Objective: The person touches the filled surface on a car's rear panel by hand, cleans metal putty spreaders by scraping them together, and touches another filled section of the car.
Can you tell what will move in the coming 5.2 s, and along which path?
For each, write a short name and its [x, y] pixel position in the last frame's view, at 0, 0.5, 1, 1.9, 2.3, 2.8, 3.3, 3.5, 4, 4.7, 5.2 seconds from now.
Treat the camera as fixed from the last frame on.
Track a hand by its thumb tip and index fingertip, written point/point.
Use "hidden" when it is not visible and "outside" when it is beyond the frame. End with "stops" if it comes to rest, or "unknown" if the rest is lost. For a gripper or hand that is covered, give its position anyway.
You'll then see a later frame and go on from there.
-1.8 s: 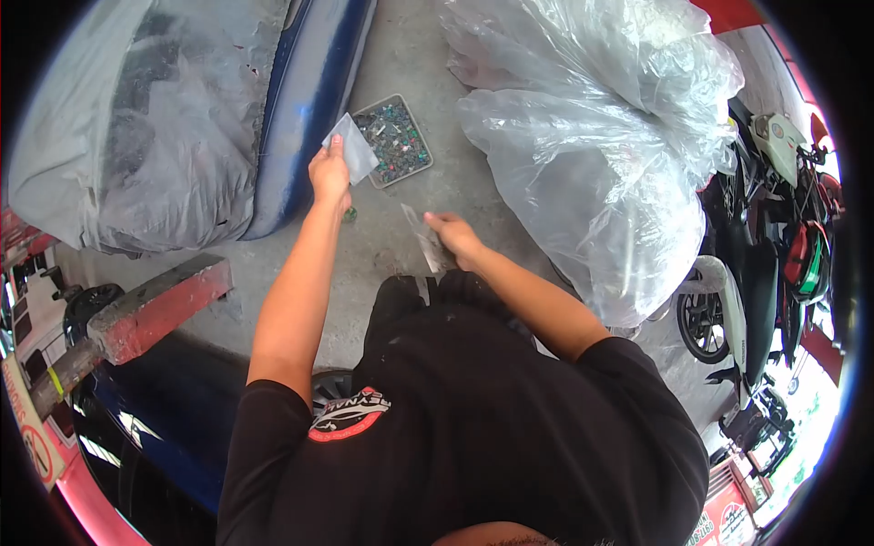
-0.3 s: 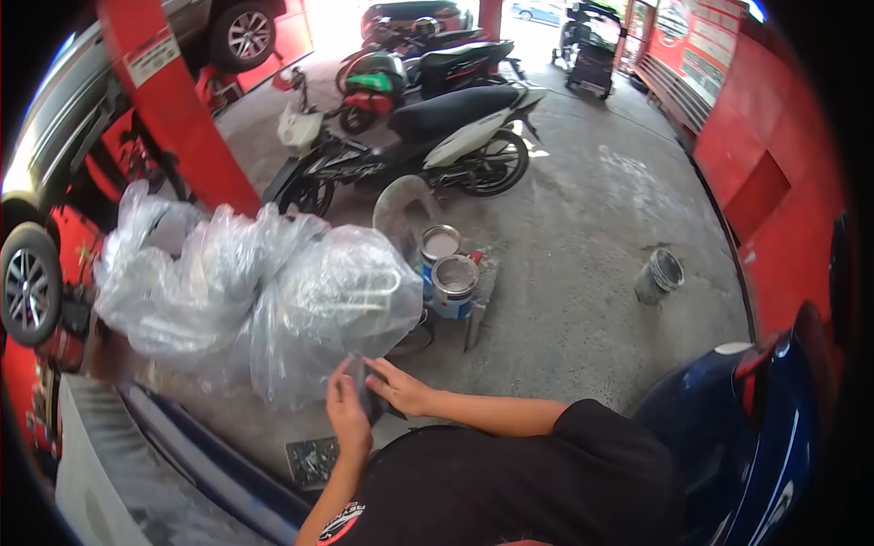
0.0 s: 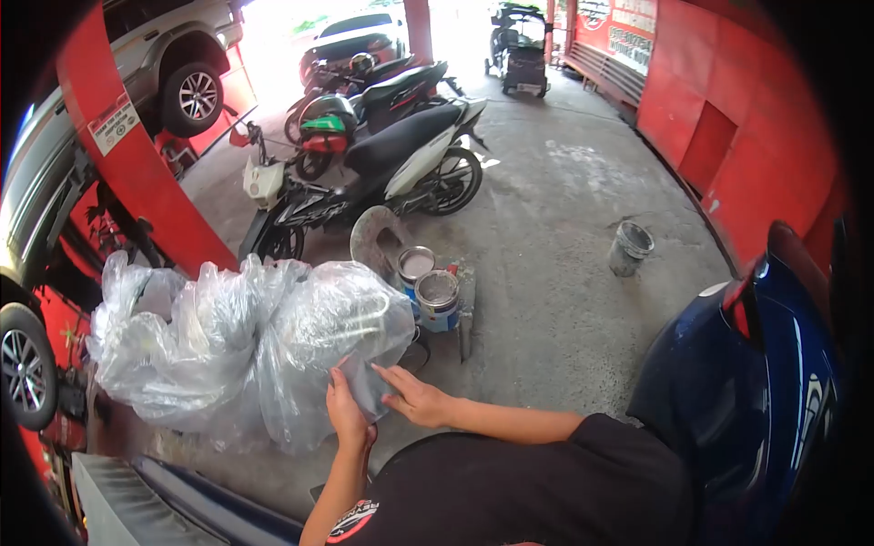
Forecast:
smooth gray metal putty spreader: [361, 388] [408, 434] [453, 427] [516, 425] [497, 417] [502, 446] [435, 406] [462, 443] [408, 398] [435, 397] [468, 415]
dark stained metal putty spreader: [382, 388] [422, 412] [478, 450] [533, 415] [513, 442] [523, 415] [442, 459] [470, 408] [426, 456] [458, 456] [507, 398]
left hand: [336, 370]/[349, 361] [383, 411]/[398, 398] [432, 401]/[453, 391] [508, 399]/[522, 388] [484, 388]/[503, 381] [489, 413]/[497, 396] [434, 387]/[445, 373] [438, 415]/[452, 401] [402, 374]/[417, 362] [436, 380]/[445, 365] [453, 396]/[458, 375]
right hand: [383, 395]/[375, 362] [410, 432]/[414, 398] [473, 456]/[478, 418] [521, 435]/[536, 396] [511, 457]/[531, 409] [517, 441]/[529, 395] [459, 475]/[467, 418] [459, 445]/[474, 390] [439, 467]/[446, 413] [473, 460]/[481, 409] [499, 419]/[515, 372]

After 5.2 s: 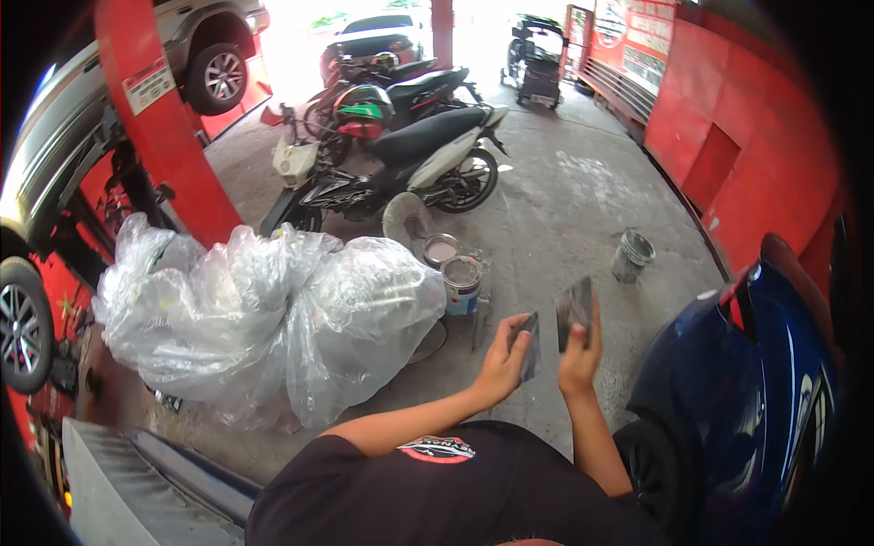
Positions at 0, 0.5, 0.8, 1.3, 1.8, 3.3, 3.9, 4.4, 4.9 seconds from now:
smooth gray metal putty spreader: [529, 347] [537, 314] [592, 365] [592, 373] [535, 319] [543, 332] [519, 389] [524, 357] [514, 390]
dark stained metal putty spreader: [574, 314] [587, 317] [598, 336] [576, 341] [609, 353] [579, 381] [558, 371] [569, 372] [549, 360]
left hand: [519, 326]/[519, 314] [535, 320]/[529, 291] [574, 384]/[595, 362] [570, 381]/[598, 364] [534, 313]/[538, 330] [561, 368]/[554, 338] [536, 366]/[539, 364] [547, 371]/[537, 348] [534, 364]/[537, 359]
right hand: [571, 330]/[577, 295] [621, 321]/[609, 303] [596, 328]/[578, 319] [577, 353]/[549, 351] [600, 372]/[614, 367] [584, 379]/[593, 371] [568, 366]/[576, 353] [573, 368]/[581, 358] [557, 354]/[562, 342]

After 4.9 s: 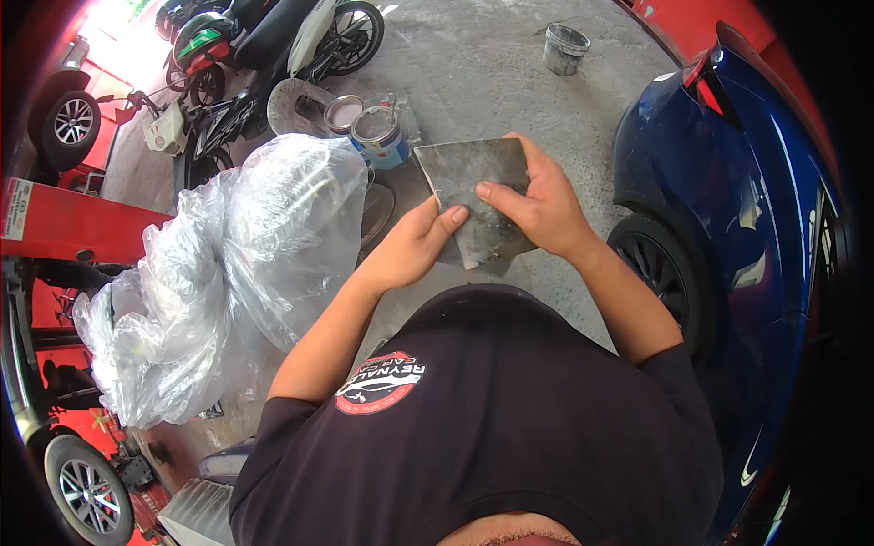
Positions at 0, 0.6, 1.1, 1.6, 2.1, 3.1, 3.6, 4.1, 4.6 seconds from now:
smooth gray metal putty spreader: [453, 251] [426, 229] [439, 169] [433, 197] [449, 259] [482, 211] [478, 219] [480, 215] [506, 192]
dark stained metal putty spreader: [478, 199] [474, 215] [521, 197] [498, 194] [480, 197] [539, 181] [532, 191] [535, 184] [561, 169]
left hand: [463, 209]/[469, 198] [428, 169]/[481, 181] [476, 186]/[445, 145] [473, 198]/[469, 175] [465, 199]/[473, 194] [198, 193]/[222, 204] unknown
right hand: [486, 188]/[488, 168] [493, 201]/[488, 177] [528, 192]/[535, 177] [504, 188]/[514, 174] [487, 185]/[492, 162] [550, 172]/[547, 150] [543, 179]/[539, 161] [546, 173]/[542, 156] [574, 159]/[572, 141]

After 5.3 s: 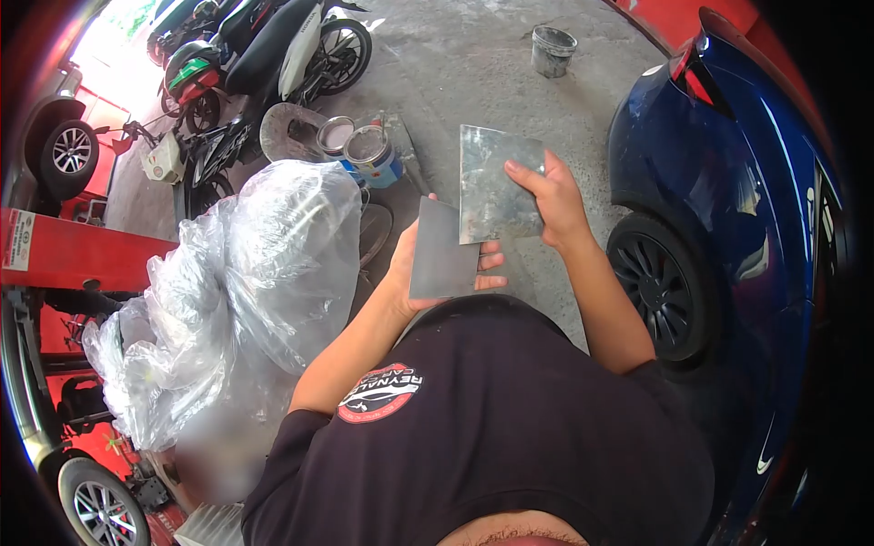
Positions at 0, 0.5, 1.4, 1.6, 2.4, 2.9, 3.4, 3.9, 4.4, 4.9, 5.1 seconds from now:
smooth gray metal putty spreader: [442, 251] [408, 275] [414, 250] [412, 247] [415, 249] [402, 191] [445, 200] [389, 269] [347, 313] [352, 288] [354, 277]
dark stained metal putty spreader: [500, 186] [442, 239] [452, 189] [454, 187] [452, 189] [463, 227] [500, 197] [428, 200] [359, 291] [358, 280] [361, 202]
left hand: [430, 199]/[486, 211] [428, 201]/[466, 205] [406, 191]/[446, 191] [399, 189]/[443, 193] [402, 185]/[451, 194] [370, 185]/[381, 181] [431, 303]/[433, 288] [371, 245]/[414, 246] [317, 255]/[355, 246] [322, 233]/[367, 226] [327, 230]/[376, 223]
right hand: [504, 167]/[501, 154] [451, 199]/[450, 178] [441, 194]/[438, 174] [450, 177]/[446, 158] [441, 184]/[437, 164] [476, 203]/[465, 187] [512, 184]/[506, 169] [425, 186]/[416, 166] [344, 254]/[336, 233] [350, 233]/[342, 216] [353, 228]/[349, 212]

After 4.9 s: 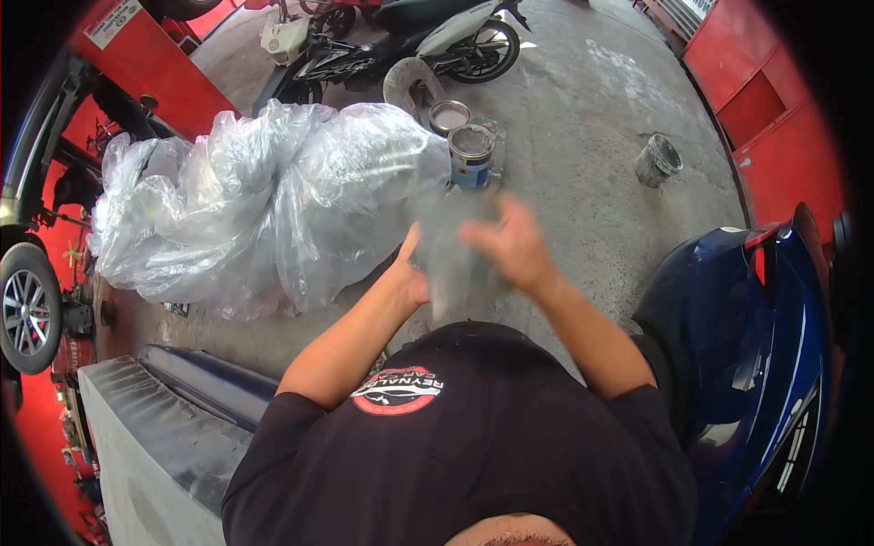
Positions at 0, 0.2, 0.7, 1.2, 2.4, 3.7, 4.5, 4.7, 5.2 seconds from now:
smooth gray metal putty spreader: [439, 253] [450, 245] [437, 239] [394, 241] [322, 322] [446, 224] [478, 178] [457, 159] [501, 186]
dark stained metal putty spreader: [457, 250] [506, 190] [473, 183] [422, 215] [346, 128] [448, 148] [491, 160] [478, 193] [518, 140]
left hand: [445, 191]/[488, 212] [454, 191]/[498, 214] [428, 189]/[469, 200] [385, 178]/[424, 193] [336, 328]/[293, 266] [393, 177]/[427, 138] [464, 130]/[493, 116] [454, 123]/[484, 113] [464, 140]/[494, 129]
right hand: [481, 208]/[477, 190] [488, 206]/[485, 191] [466, 197]/[462, 178] [420, 213]/[420, 178] [383, 193]/[338, 77] [415, 224]/[442, 101] [483, 195]/[510, 116] [461, 217]/[495, 126] [511, 166]/[523, 101]

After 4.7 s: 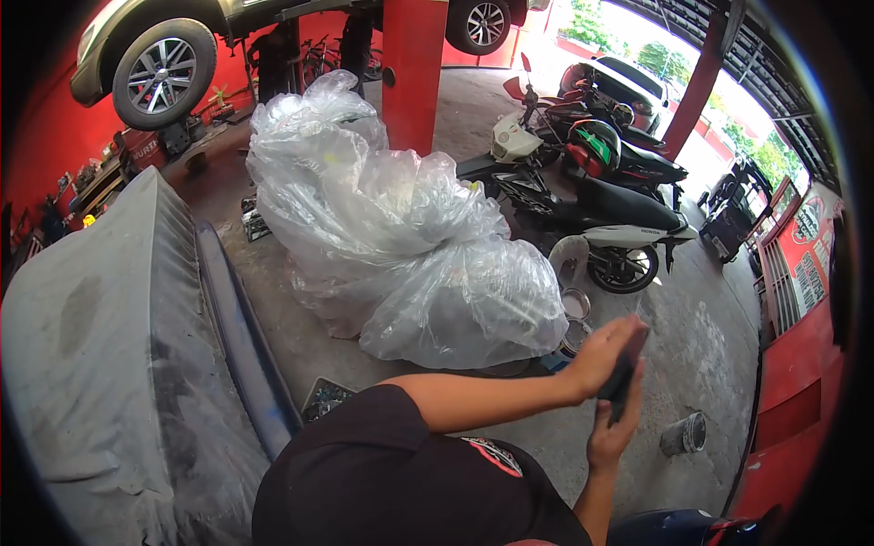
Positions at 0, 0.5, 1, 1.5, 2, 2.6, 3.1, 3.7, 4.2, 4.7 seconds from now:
smooth gray metal putty spreader: [624, 363] [635, 393] [630, 411] [628, 398] [620, 380] [616, 396] [619, 404] [623, 404] [607, 433] [607, 383]
dark stained metal putty spreader: [623, 389] [661, 376] [670, 389] [654, 406] [634, 412] [638, 420] [646, 406] [645, 420] [653, 403] [637, 430]
left hand: [643, 346]/[652, 347] [642, 358]/[650, 360] [646, 373]/[649, 375] [641, 366]/[643, 376] [633, 351]/[637, 359] [634, 369]/[634, 378] [636, 379]/[638, 387] [642, 383]/[639, 386] [627, 387]/[627, 396] [620, 373]/[621, 366]
right hand: [611, 396]/[652, 359] [652, 387]/[675, 356] [650, 396]/[676, 374] [643, 406]/[665, 379] [633, 412]/[656, 385] [641, 418]/[662, 395] [644, 415]/[666, 392] [645, 419]/[671, 398] [635, 418]/[656, 399] [644, 441]/[649, 423]

